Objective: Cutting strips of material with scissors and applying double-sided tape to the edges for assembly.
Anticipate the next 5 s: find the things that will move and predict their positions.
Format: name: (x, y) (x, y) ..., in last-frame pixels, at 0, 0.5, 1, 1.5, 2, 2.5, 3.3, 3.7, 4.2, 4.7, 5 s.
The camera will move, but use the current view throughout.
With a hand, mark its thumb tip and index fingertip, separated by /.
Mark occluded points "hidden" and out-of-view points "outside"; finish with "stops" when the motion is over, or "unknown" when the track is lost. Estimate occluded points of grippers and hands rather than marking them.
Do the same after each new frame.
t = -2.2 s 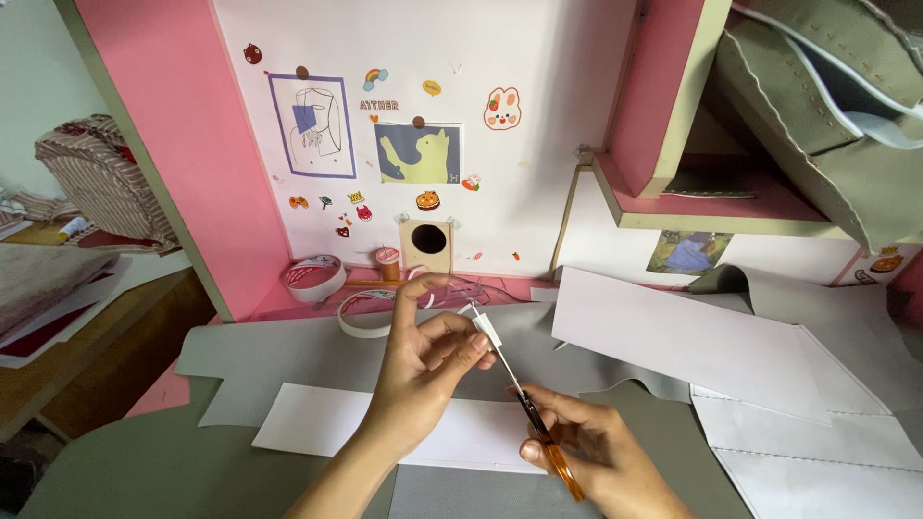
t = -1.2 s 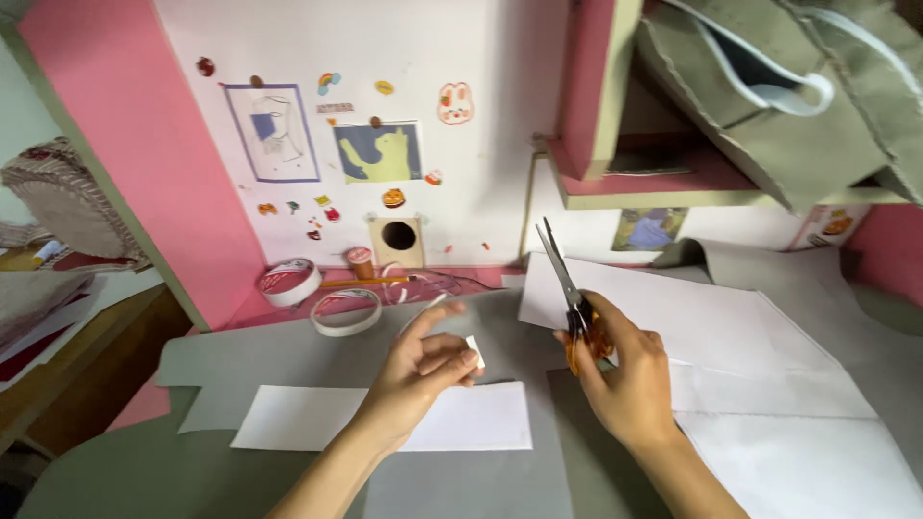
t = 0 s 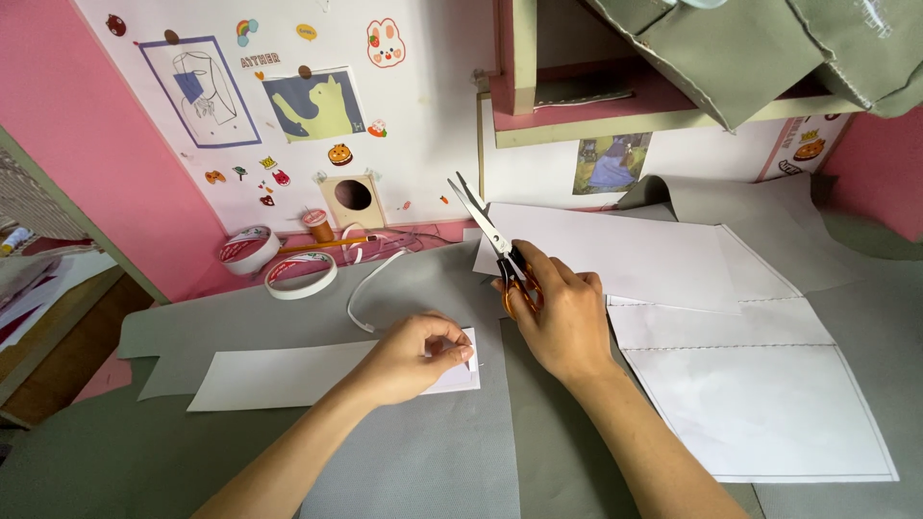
orange-handled scissors: (502, 249) (501, 252) (494, 262) (492, 265) (485, 279) (478, 295) stops
long narrow white paper strip: (337, 373) (337, 373) (337, 373) (337, 373) (346, 354) stops
short piece of white double-sided tape: (470, 350) (471, 351) (474, 352) (470, 348) (478, 354) (470, 365) stops
short piece of white double-sided tape: (489, 231) (491, 237) (476, 240) (474, 238) (442, 238) (455, 271) (458, 271) stops
left hand: (461, 360)/(467, 354) (462, 363)/(465, 358) (469, 366)/(469, 349) (458, 348)/(459, 345) (463, 358)/(468, 358) (456, 366)/(463, 367) (465, 365)/(464, 368) (472, 367)/(467, 367) (462, 380)/(461, 376) stops
right hand: (516, 294)/(518, 245) (514, 296)/(517, 248) (506, 301)/(507, 253) (505, 302)/(505, 258) (503, 312)/(497, 267) (485, 345)/(493, 286) (483, 345)/(494, 288) (486, 342)/(495, 289) (481, 347)/(496, 289) (489, 342)/(496, 290) (489, 344)/(496, 289)

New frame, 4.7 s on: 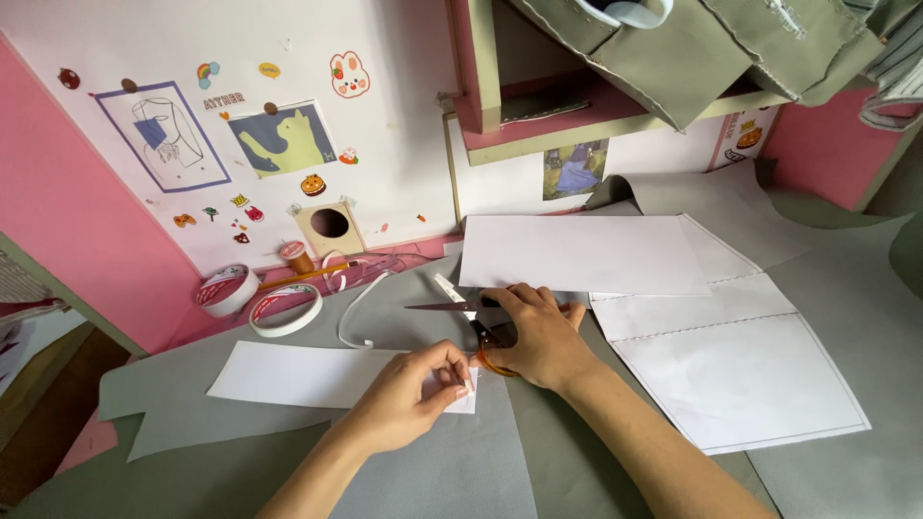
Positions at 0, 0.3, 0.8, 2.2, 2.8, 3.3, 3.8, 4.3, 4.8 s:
orange-handled scissors: (469, 308) (469, 309) (469, 310) (477, 286) (469, 288) (454, 325) (508, 288) (504, 283) (510, 292)
long narrow white paper strip: (346, 378) (346, 378) (346, 378) (346, 378) (346, 378) (346, 378) (346, 378) (334, 394) (396, 236)
short piece of white double-sided tape: (448, 288) (449, 290) (448, 291) (455, 261) (445, 258) (413, 320) hidden hidden hidden
left hand: (464, 388)/(462, 386) (466, 392)/(464, 388) (472, 394)/(466, 386) (467, 362)/(453, 344) (464, 348)/(450, 340) (406, 321)/(404, 318) (462, 400)/(456, 305) (435, 354)/(444, 293) (430, 331)/(431, 309)
right hand: (483, 355)/(483, 302) (483, 356)/(483, 301) (484, 356)/(483, 304) (486, 330)/(493, 277) (483, 332)/(487, 281) (499, 342)/(458, 308) (527, 328)/(523, 267) (500, 312)/(490, 280) (467, 332)/(453, 326)

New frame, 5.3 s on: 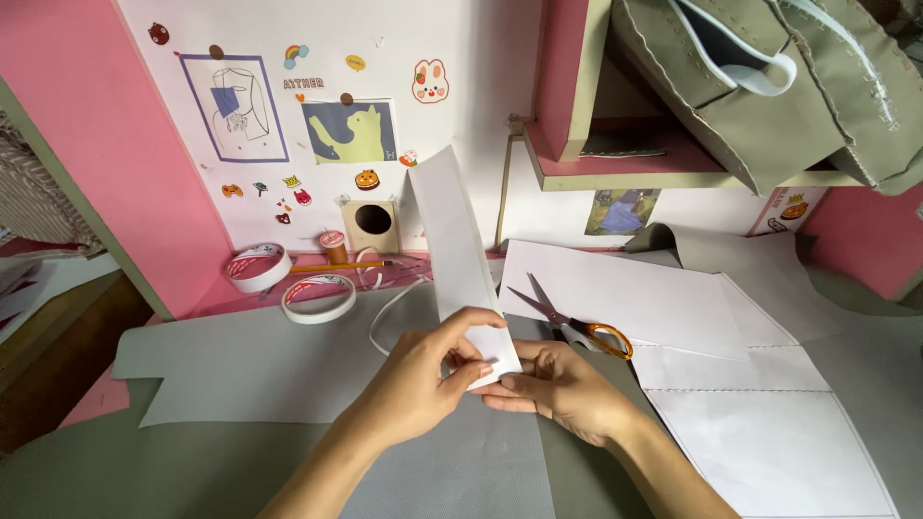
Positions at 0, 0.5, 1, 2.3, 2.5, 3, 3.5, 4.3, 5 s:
long narrow white paper strip: (460, 265) (450, 289) (451, 293) (436, 306) (437, 303) (440, 302) (456, 279) (388, 248) (433, 281)
left hand: (488, 366)/(503, 331) (484, 388)/(477, 333) (483, 390)/(476, 338) (477, 387)/(448, 348) (479, 383)/(450, 345) (485, 377)/(449, 349) (478, 373)/(449, 342) (440, 308)/(363, 264) (491, 342)/(497, 331)
right hand: (498, 386)/(475, 366) (489, 397)/(465, 390) (487, 403)/(461, 390) (480, 393)/(452, 375) (481, 388)/(453, 369) (482, 389)/(455, 366) (501, 364)/(475, 334) (514, 340)/(511, 348) (503, 355)/(494, 355)

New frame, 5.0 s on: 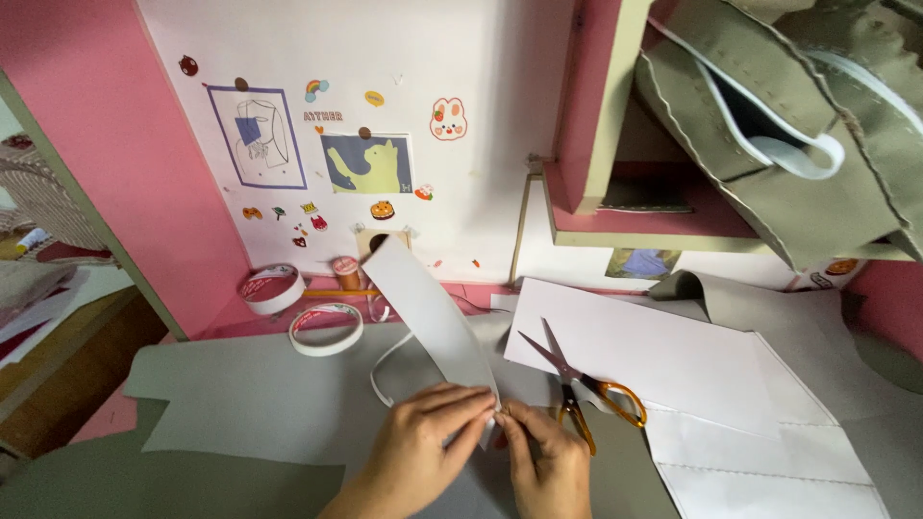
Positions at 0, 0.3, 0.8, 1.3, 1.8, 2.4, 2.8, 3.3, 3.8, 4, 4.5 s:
long narrow white paper strip: (438, 326) (438, 323) (426, 333) (433, 347) (486, 354) (513, 293) (426, 297) (439, 297) (479, 304) (484, 324) (483, 320)
thin white tape backing strip: hidden hidden (483, 420) (366, 311) (285, 329) (216, 355) (360, 437) (359, 423) (358, 431) stops
left hand: (488, 410)/(496, 398) (475, 403)/(486, 395) (471, 417)/(480, 412) (316, 307)/(309, 303) (158, 324)/(140, 331) (154, 285)/(161, 302) (509, 420)/(511, 409) (467, 387)/(456, 407) (486, 422)/(491, 394) (490, 431)/(501, 427) (486, 444)/(466, 459)
right hand: (502, 418)/(494, 417) (498, 415)/(488, 403) (495, 425)/(488, 415) (549, 385)/(550, 394) (642, 365)/(642, 366) (656, 363)/(651, 365) (570, 376)/(572, 380) (504, 410)/(499, 411) (519, 408)/(510, 403) (517, 413)/(514, 420) (501, 425)/(500, 424)

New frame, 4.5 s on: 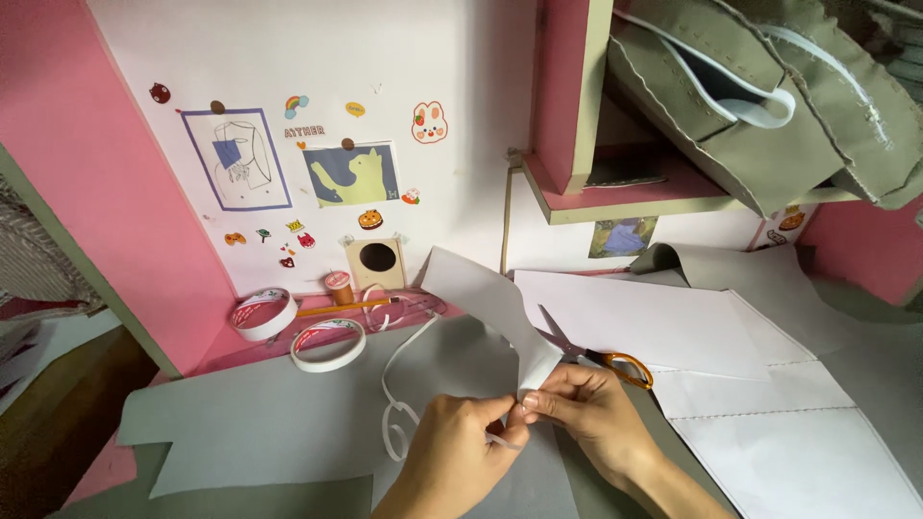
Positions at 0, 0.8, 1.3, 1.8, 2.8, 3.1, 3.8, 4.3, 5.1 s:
long narrow white paper strip: (496, 303) (491, 304) (486, 301) (485, 304) (496, 318) (558, 302) (700, 387) (612, 409) (546, 455)
thin white tape backing strip: (398, 428) (397, 427) (392, 424) (392, 427) (398, 358) (327, 406) (341, 222) (439, 326) (412, 304)
thin white tape backing strip: hidden hidden hidden (513, 405) (456, 336) (353, 335) (361, 247) (418, 299) (385, 309)
left hand: (519, 417)/(502, 434) (517, 414)/(509, 445) (514, 419)/(501, 446) (506, 424)/(504, 444) (421, 347)/(431, 346) (260, 356)/(257, 360) (320, 175)/(326, 184) (421, 312)/(409, 323) (523, 385)/(513, 340)
right hand: (528, 399)/(525, 399) (526, 403)/(525, 402) (521, 407)/(526, 409) (519, 406)/(518, 409) (587, 346)/(596, 363) (705, 326)/(708, 317) (745, 337)/(723, 308) (635, 338)/(631, 343) (534, 396)/(534, 391)

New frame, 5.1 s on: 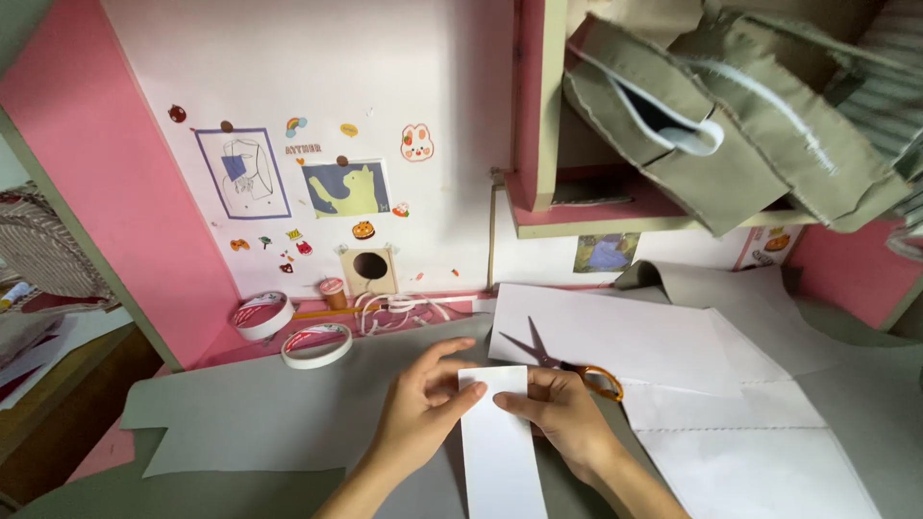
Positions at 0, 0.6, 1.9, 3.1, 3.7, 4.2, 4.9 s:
long narrow white paper strip: (500, 454) (486, 479) (496, 515) (495, 511) (491, 504) (488, 501) (483, 496)
left hand: (482, 387)/(478, 346) (475, 393)/(479, 383) (473, 407)/(480, 402) (467, 410)/(473, 410) (469, 405)/(477, 403) (469, 406)/(472, 398) (463, 393)/(470, 392)
right hand: (495, 399)/(495, 395) (483, 417)/(489, 413) (490, 431)/(490, 428) (491, 429)/(487, 426) (481, 426)/(477, 424) (482, 408)/(481, 420) (479, 415)/(476, 412)

